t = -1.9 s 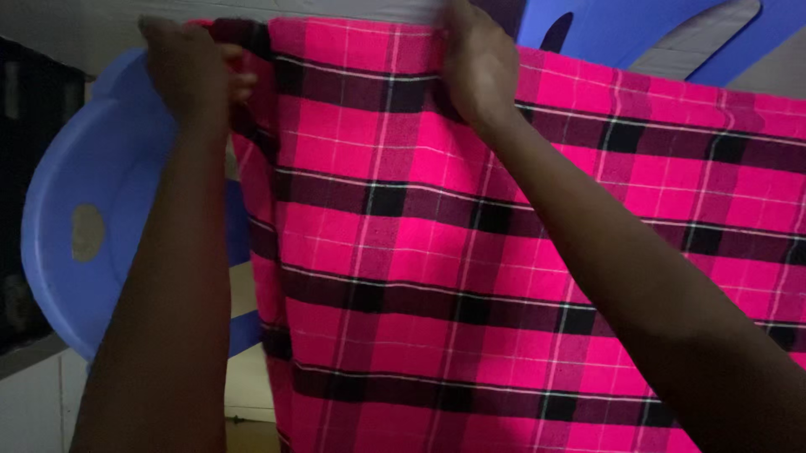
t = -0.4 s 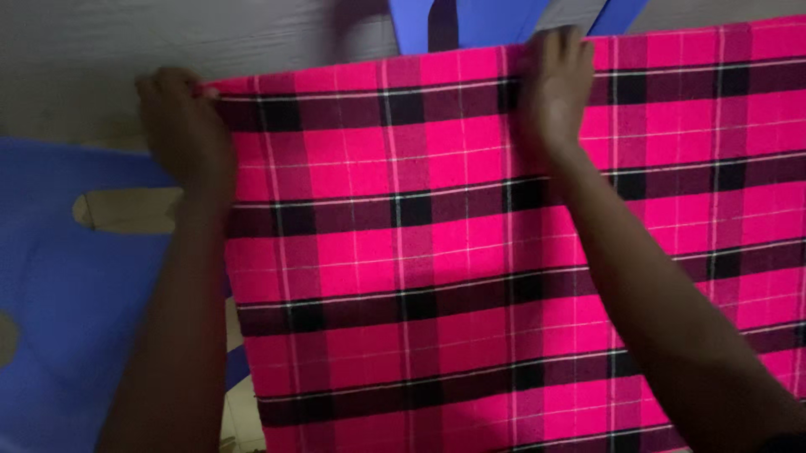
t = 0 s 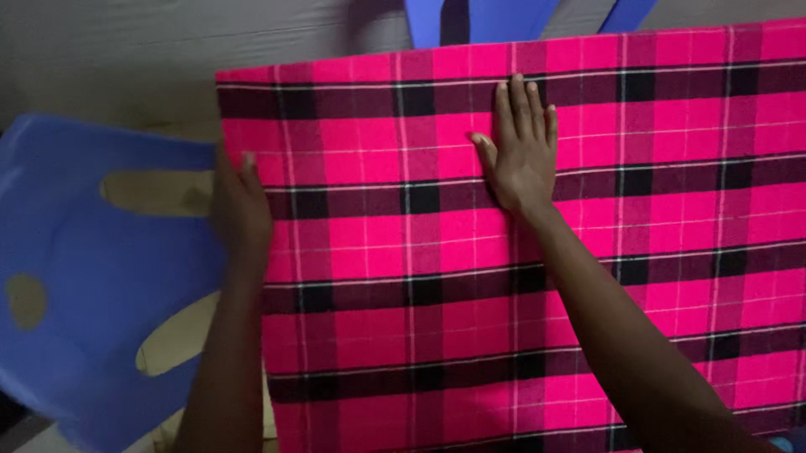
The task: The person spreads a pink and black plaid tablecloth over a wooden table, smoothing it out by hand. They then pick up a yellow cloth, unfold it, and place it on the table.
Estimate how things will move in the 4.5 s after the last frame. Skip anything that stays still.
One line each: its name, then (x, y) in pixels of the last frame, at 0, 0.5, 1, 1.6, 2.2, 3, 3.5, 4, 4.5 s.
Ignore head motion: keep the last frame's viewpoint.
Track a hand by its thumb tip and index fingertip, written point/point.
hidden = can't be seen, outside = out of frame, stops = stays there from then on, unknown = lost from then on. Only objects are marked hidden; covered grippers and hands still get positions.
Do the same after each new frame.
pink and black plaid tablecloth: (529, 245) (565, 270) (574, 326) (594, 368) (585, 334) (612, 329) (552, 328) (600, 333) (598, 333)
left hand: (247, 152)/(213, 136) (278, 247)/(236, 232) (290, 392)/(241, 383) outside outside/(303, 445) (441, 386)/(425, 350) (417, 319)/(376, 296) (552, 350)/(558, 316) (438, 309)/(392, 279)
right hand: (472, 132)/(505, 84) (477, 209)/(501, 159) (445, 361)/(458, 314) outside outside/(472, 435) (445, 424)/(457, 374) (649, 368)/(684, 344) (585, 362)/(603, 321) (665, 342)/(691, 301)

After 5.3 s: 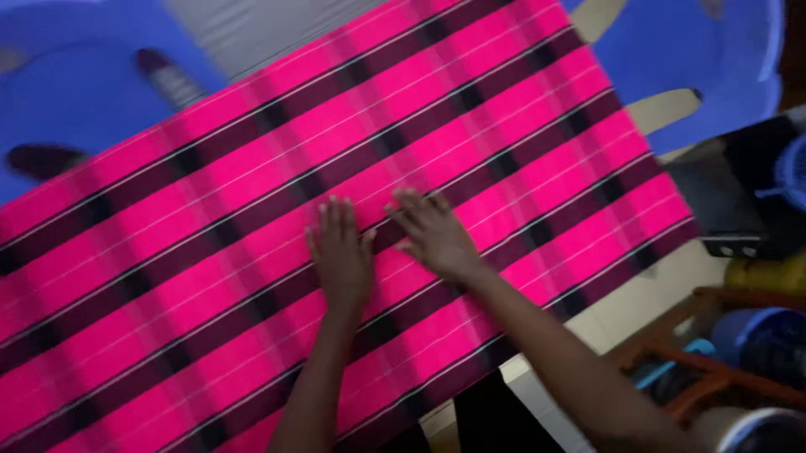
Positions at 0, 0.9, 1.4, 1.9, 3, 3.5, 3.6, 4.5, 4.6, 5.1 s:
pink and black plaid tablecloth: (327, 239) (344, 203) (352, 186) (382, 165) (400, 146) (394, 167) (389, 170) (353, 194) (352, 197) (346, 200)
left hand: (372, 231)/(345, 201) (385, 202)/(365, 173) (471, 216)/(448, 181) (439, 115)/(404, 97) (452, 35)/(430, 11) (411, 106)/(373, 93) (408, 113)/(370, 104) (358, 267)/(315, 273) (356, 271)/(313, 274) (440, 225)/(417, 204)
right hand: (399, 247)/(393, 205) (542, 168)/(567, 128) (559, 173)/(580, 130) (544, 68)/(548, 28) (470, 21)/outside (492, 23)/outside (483, 34)/outside (450, 203)/(451, 166) (465, 200)/(468, 161) (433, 215)/(431, 177)

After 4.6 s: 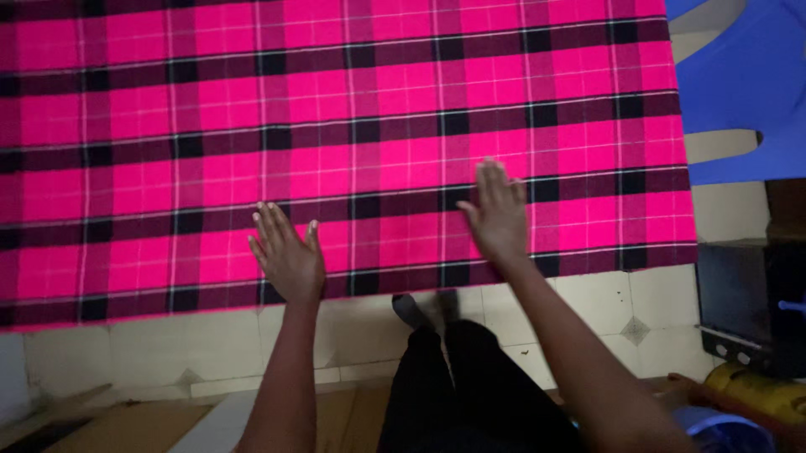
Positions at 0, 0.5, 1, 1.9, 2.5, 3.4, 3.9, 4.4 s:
pink and black plaid tablecloth: (340, 145) (333, 144) (349, 156) (319, 180) (244, 184) (279, 172) (278, 166) (291, 207)
left hand: (311, 222)/(267, 205) (418, 216)/(406, 183) (262, 238)/(232, 212) (279, 219)/(261, 180) (85, 206)/(50, 179) (201, 132)/(195, 95) (102, 73)/(71, 46) (82, 149)/(48, 136)
right hand: (459, 202)/(483, 163) (418, 204)/(435, 163) (371, 175)/(397, 133) (359, 166)/(389, 134) (143, 177)/(164, 132) (249, 101)/(282, 73) (122, 86)/(129, 45) (100, 184)/(98, 135)

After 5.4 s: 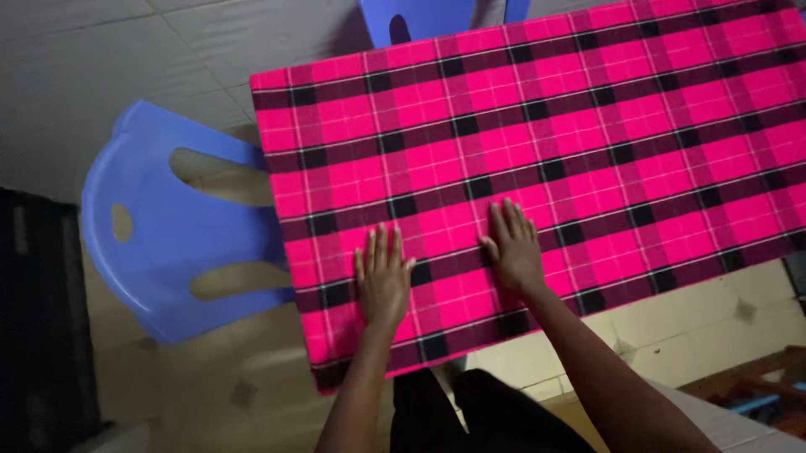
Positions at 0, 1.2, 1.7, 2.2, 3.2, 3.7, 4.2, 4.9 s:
pink and black plaid tablecloth: (529, 182) (557, 161) (564, 169) (573, 167) (544, 146) (522, 160) (488, 152) (491, 158)
left hand: (413, 260)/(394, 229) (331, 339)/(319, 341) (313, 338)/(311, 340) (297, 340)/(269, 341) (412, 242)/(375, 217) (367, 202)/(329, 173) (329, 138)/(315, 102) (288, 115)/(246, 98)
right hand: (481, 236)/(495, 201) (536, 285)/(537, 276) (538, 279)/(539, 276) (522, 277)/(519, 249) (454, 243)/(455, 198) (420, 201)/(434, 161) (414, 136)/(437, 100) (445, 140)/(469, 107)

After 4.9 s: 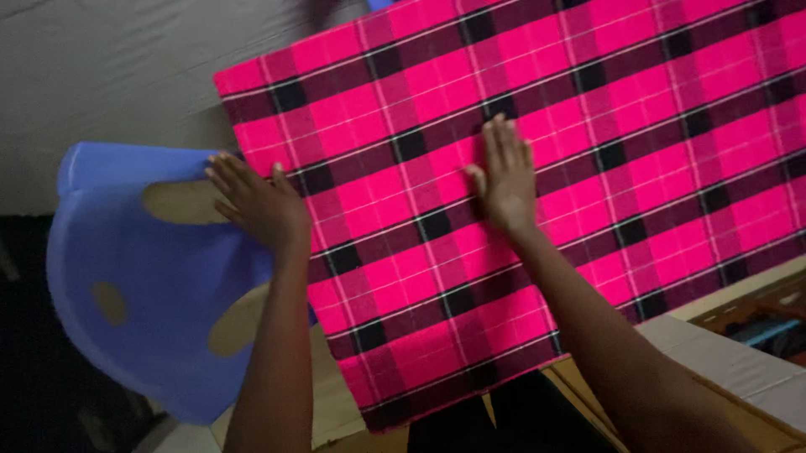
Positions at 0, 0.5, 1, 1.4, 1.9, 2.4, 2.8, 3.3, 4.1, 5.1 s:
pink and black plaid tablecloth: (529, 182) (745, 297) outside outside outside outside outside outside outside hidden
left hand: (280, 161)/(225, 151) (419, 232)/(386, 204) (453, 264)/(408, 247) (598, 297)/(571, 260) (606, 223)/(571, 191) outside outside outside outside/(799, 185) outside
right hand: (469, 164)/(493, 122) (541, 245)/(570, 210) (658, 266)/(684, 230) (659, 297)/(660, 254) (787, 252)/outside outside outside outside outside outside

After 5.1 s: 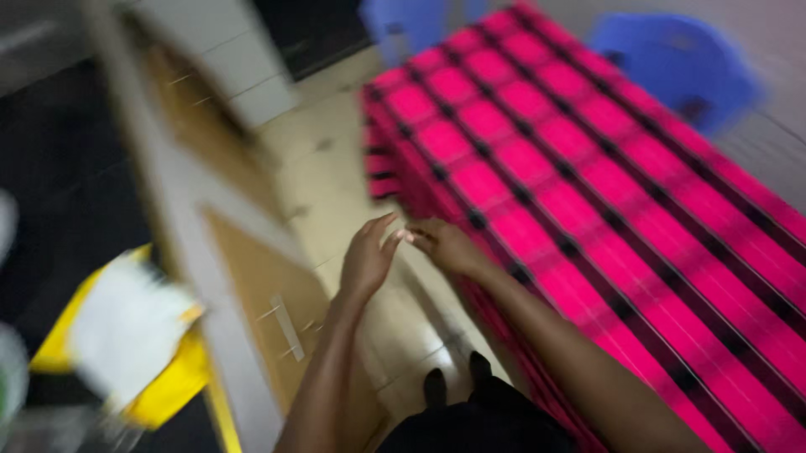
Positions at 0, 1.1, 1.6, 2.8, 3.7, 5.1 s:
white cloth: (128, 327) (24, 350) outside outside hidden hidden
yellow cloth: (157, 384) (157, 384) (157, 384) (39, 312) (423, 189) (667, 180)
left hand: (399, 232)/(394, 214) (67, 374)/(25, 360) (5, 393)/outside (164, 339)/(63, 318) (375, 172)/(384, 161) (686, 182)/(692, 172)
right hand: (406, 238)/(407, 224) (73, 309)/(84, 297) (19, 371)/outside (101, 307)/(107, 297) (472, 163)/(481, 127) (711, 205)/(683, 193)

